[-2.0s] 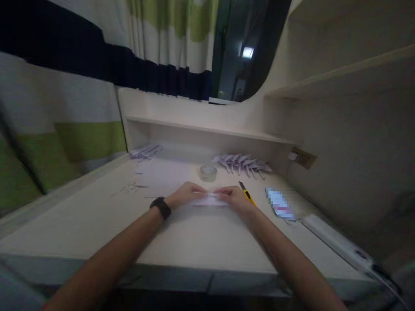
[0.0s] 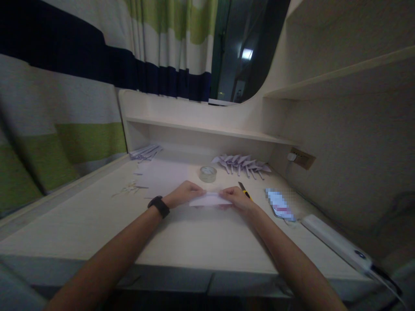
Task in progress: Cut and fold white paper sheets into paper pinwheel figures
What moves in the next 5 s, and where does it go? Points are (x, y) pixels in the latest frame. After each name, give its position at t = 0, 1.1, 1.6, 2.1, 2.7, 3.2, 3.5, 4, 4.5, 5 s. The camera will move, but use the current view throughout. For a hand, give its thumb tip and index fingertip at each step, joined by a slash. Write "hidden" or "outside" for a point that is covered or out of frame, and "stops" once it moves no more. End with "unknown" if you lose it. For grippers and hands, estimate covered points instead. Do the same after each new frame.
left hand: (207, 192)/(204, 201) (204, 195)/(211, 191) (203, 191)/(209, 188) (203, 192)/(208, 189) (203, 195)/(208, 190) (206, 197)/(208, 195) (207, 194)/(208, 195) (205, 197)/(208, 196) (205, 194)/(205, 193) (206, 191)/(206, 190)
right hand: (220, 193)/(219, 201) (223, 195)/(219, 190) (223, 193)/(220, 189) (225, 194)/(222, 189) (220, 194)/(217, 190) (216, 197)/(215, 195) (218, 194)/(216, 194) (219, 194)/(215, 196) (220, 193)/(217, 192) (221, 191)/(219, 191)

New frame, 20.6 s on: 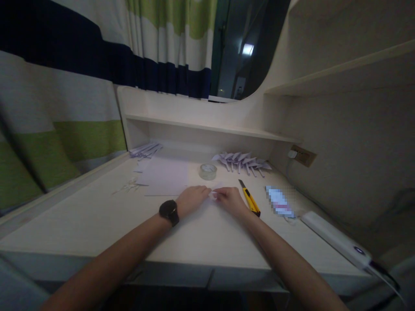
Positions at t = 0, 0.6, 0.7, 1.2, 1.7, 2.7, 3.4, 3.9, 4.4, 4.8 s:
white paper sheet (rolled stick): (211, 194) (210, 194) (211, 194) (210, 196) (210, 195) (211, 195) (200, 176) (200, 166) (203, 168) (204, 168)
left hand: (208, 197)/(211, 195) (204, 196)/(204, 197) (207, 198)/(206, 198) (206, 199)/(207, 200) (206, 199)/(207, 199) (208, 200)/(208, 199) (200, 179)/(198, 182) (205, 171)/(200, 172) (206, 170)/(204, 172) (205, 171)/(203, 172)
right hand: (217, 195)/(211, 195) (218, 196)/(212, 196) (217, 197)/(211, 198) (214, 199)/(210, 199) (212, 196)/(209, 197) (210, 198)/(209, 203) (217, 186)/(215, 185) (211, 176)/(208, 172) stops

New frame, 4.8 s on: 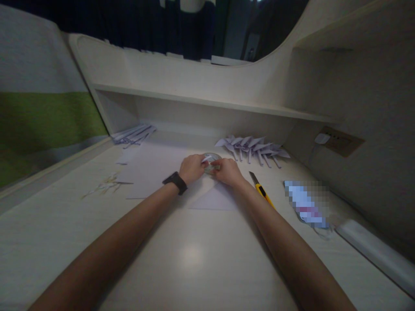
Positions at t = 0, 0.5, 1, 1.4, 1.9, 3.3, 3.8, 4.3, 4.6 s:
white paper sheet (rolled stick): (206, 159) (205, 160) (203, 160) (207, 162) (204, 160) (200, 162) (200, 162) (197, 160) (194, 155)
yellow utility knife: (262, 191) (262, 191) (262, 191) (264, 196) (266, 203) (228, 193) (228, 189) (228, 174) (229, 174)
left hand: (208, 162)/(205, 164) (208, 163)/(206, 164) (205, 163)/(201, 165) (206, 165)/(203, 166) (203, 164)/(200, 165) (202, 164)/(197, 168) (201, 165)/(197, 168) (201, 165)/(197, 168) (197, 163)/(196, 163)
right hand: (213, 171)/(212, 164) (214, 170)/(210, 163) (224, 170)/(218, 169) (223, 168)/(220, 168) (249, 180)/(255, 181) (216, 187)/(220, 199) (217, 182)/(220, 193) (224, 166)/(222, 168) (224, 166)/(223, 168)

